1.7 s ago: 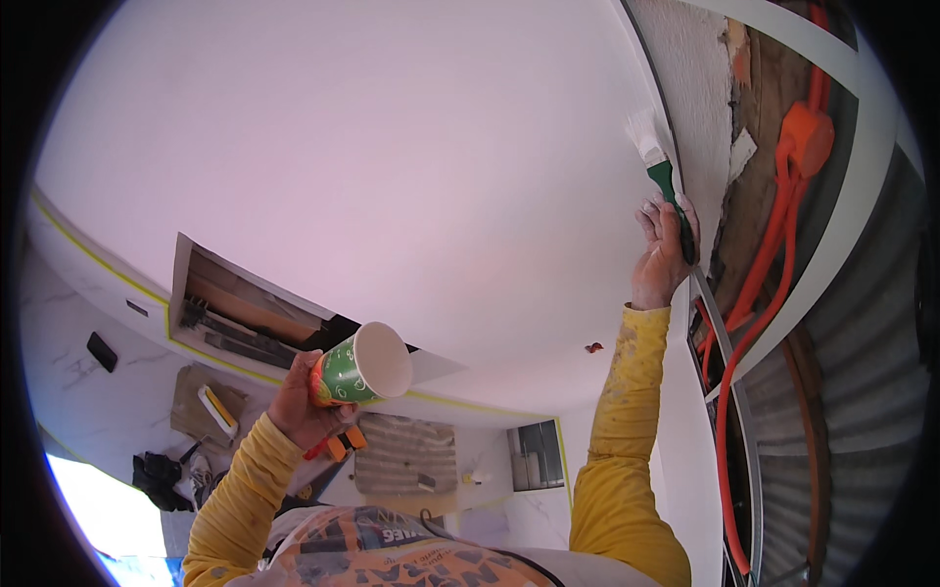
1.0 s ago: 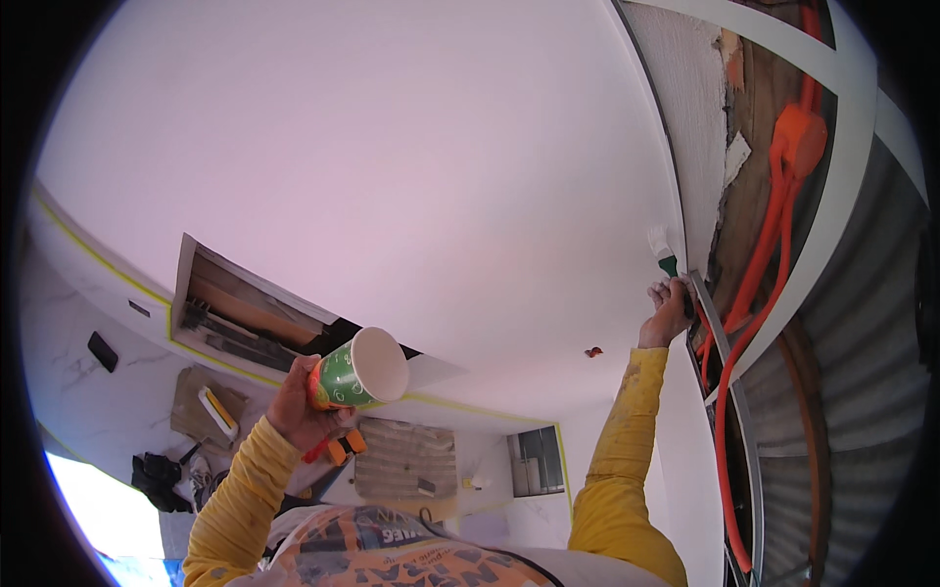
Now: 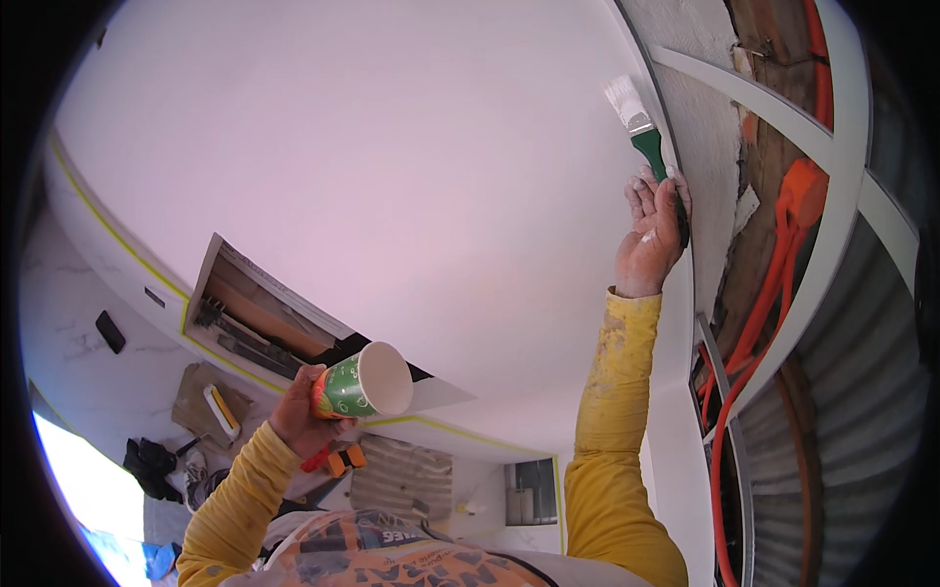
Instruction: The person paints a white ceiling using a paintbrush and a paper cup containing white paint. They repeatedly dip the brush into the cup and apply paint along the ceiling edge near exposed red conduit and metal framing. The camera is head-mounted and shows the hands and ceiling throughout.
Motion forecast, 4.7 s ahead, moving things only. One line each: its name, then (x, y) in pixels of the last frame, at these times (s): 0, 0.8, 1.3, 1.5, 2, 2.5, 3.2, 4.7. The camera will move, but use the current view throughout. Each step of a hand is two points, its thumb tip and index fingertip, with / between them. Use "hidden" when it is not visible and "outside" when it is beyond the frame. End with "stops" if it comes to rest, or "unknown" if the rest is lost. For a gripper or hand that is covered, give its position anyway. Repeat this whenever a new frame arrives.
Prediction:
green patterned paper cup: (363, 383) (365, 387) (373, 386) (379, 388) (377, 391) (376, 386) (375, 389) (382, 396)
green-handled paintbrush: (649, 147) (675, 193) (684, 245) (684, 261) (690, 320) (658, 162) (660, 161) (687, 320)
left hand: (321, 364)/(346, 377) (323, 367)/(351, 382) (333, 364)/(360, 380) (337, 365)/(365, 382) (339, 370)/(365, 386) (334, 367)/(362, 381) (335, 367)/(364, 384) (345, 374)/(371, 387)
right hand: (671, 191)/(667, 173) (700, 221)/(692, 209) (703, 266)/(697, 257) (704, 284)/(696, 275) (696, 316)/(696, 313) (670, 193)/(675, 183) (675, 199)/(676, 185) (694, 331)/(695, 328)

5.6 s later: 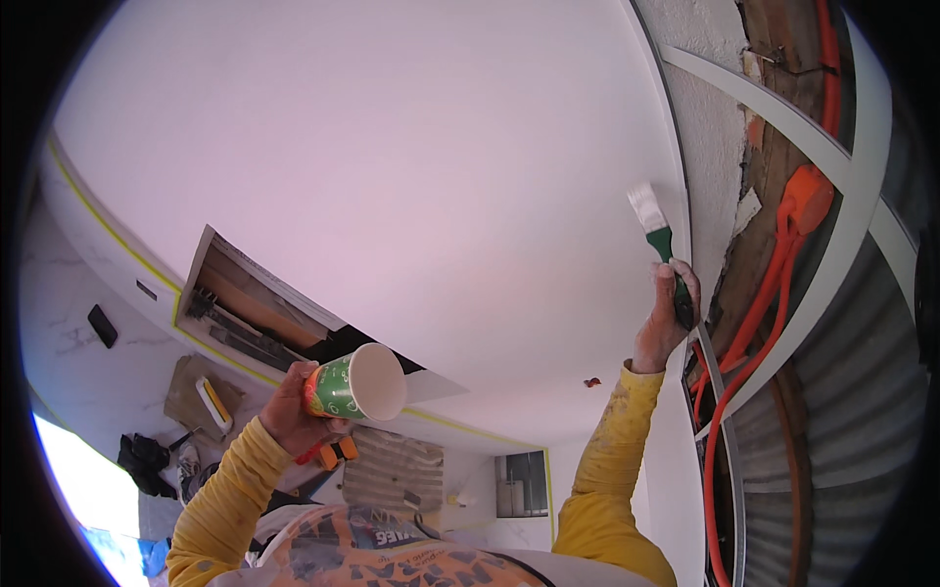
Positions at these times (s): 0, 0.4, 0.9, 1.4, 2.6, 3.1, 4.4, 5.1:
green patterned paper cup: (355, 384) (356, 386) (361, 387) (365, 388) (371, 393) (366, 390) (358, 379) (252, 369)
green-handled paintbrush: (661, 244) (659, 144) (674, 209) (681, 251) (670, 253) (674, 300) (626, 285) (424, 325)
left hand: (313, 358)/(345, 374) (312, 360)/(343, 375) (318, 362)/(350, 377) (322, 363)/(354, 379) (333, 370)/(363, 382) (327, 365)/(357, 376) (316, 357)/(343, 368) (204, 349)/(236, 347)
right hand: (664, 270)/(671, 263) (670, 182)/(675, 169) (684, 245)/(685, 234) (689, 284)/(690, 273) (676, 280)/(674, 276) (676, 303)/(676, 301) (658, 306)/(651, 300) (457, 256)/(447, 282)

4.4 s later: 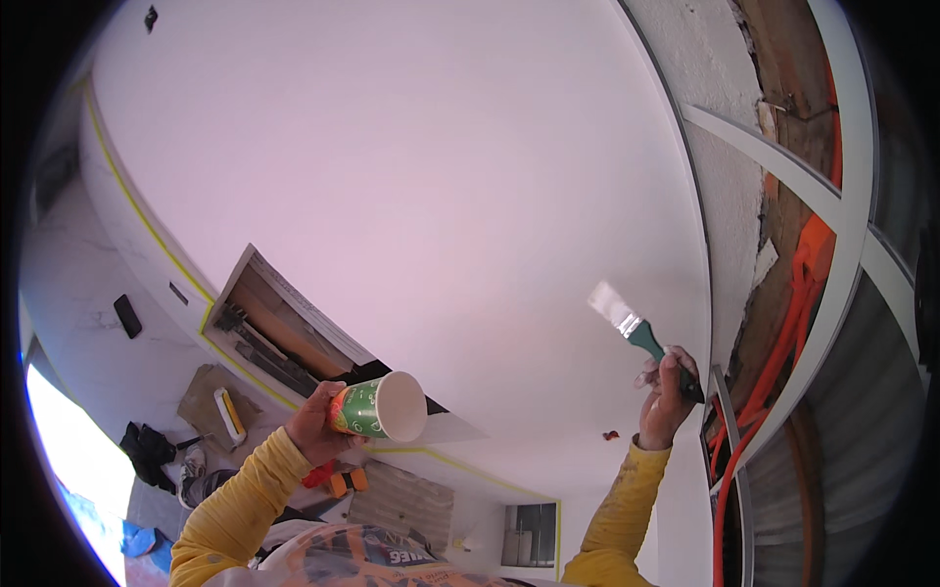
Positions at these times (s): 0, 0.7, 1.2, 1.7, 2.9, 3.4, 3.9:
green patterned paper cup: (380, 408) (280, 383) (274, 413) (275, 454) (169, 324) (131, 252) (120, 248)
green-handled paintbrush: (643, 338) (449, 359) (370, 320) (378, 365) (256, 322) (126, 203) (76, 206)
left hand: (342, 382)/(367, 396) (235, 357)/(267, 361) (228, 398)/(250, 408) (230, 438)/(254, 448) (140, 304)/(155, 316) (104, 228)/(121, 237) (91, 232)/(110, 237)
right hand: (673, 358)/(667, 352) (484, 299)/(473, 323) (432, 301)/(418, 307) (431, 351)/(416, 358) (284, 341)/(292, 317) (144, 172)/(159, 183) (87, 187)/(94, 190)

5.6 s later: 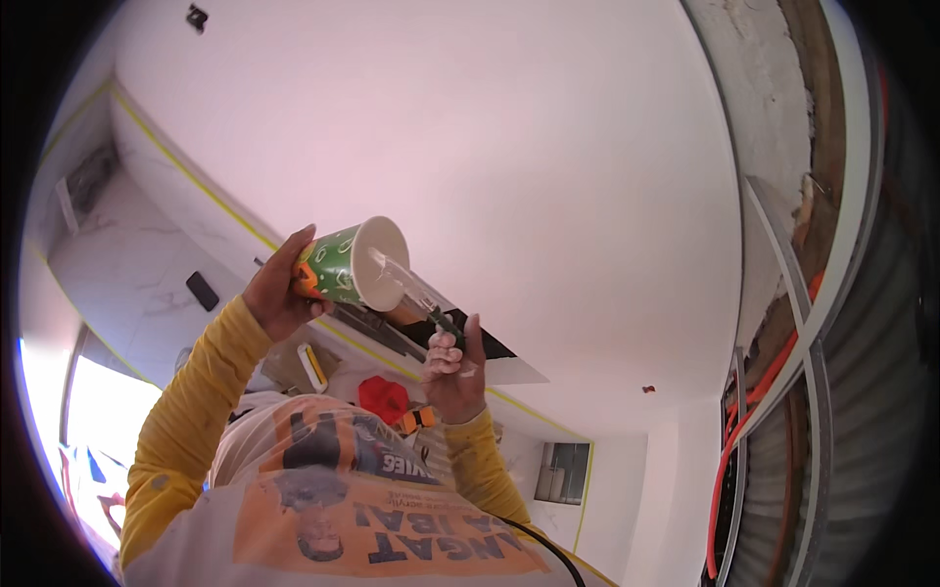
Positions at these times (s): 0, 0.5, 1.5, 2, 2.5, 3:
green patterned paper cup: (352, 266) (358, 263) (335, 274) (329, 279) (333, 282) (329, 250)
green-handled paintbrush: (430, 308) (688, 196) (713, 176) (708, 115) (721, 124) (715, 145)
left hand: (316, 226)/(340, 256) (315, 231)/(344, 255) (291, 244)/(322, 265) (288, 247)/(320, 266) (291, 247)/(325, 269) (290, 215)/(318, 236)
right hand: (480, 314)/(445, 324) (691, 250)/(696, 231) (722, 201)/(724, 195) (710, 145)/(716, 136) (736, 154)/(735, 144) (732, 169)/(733, 165)

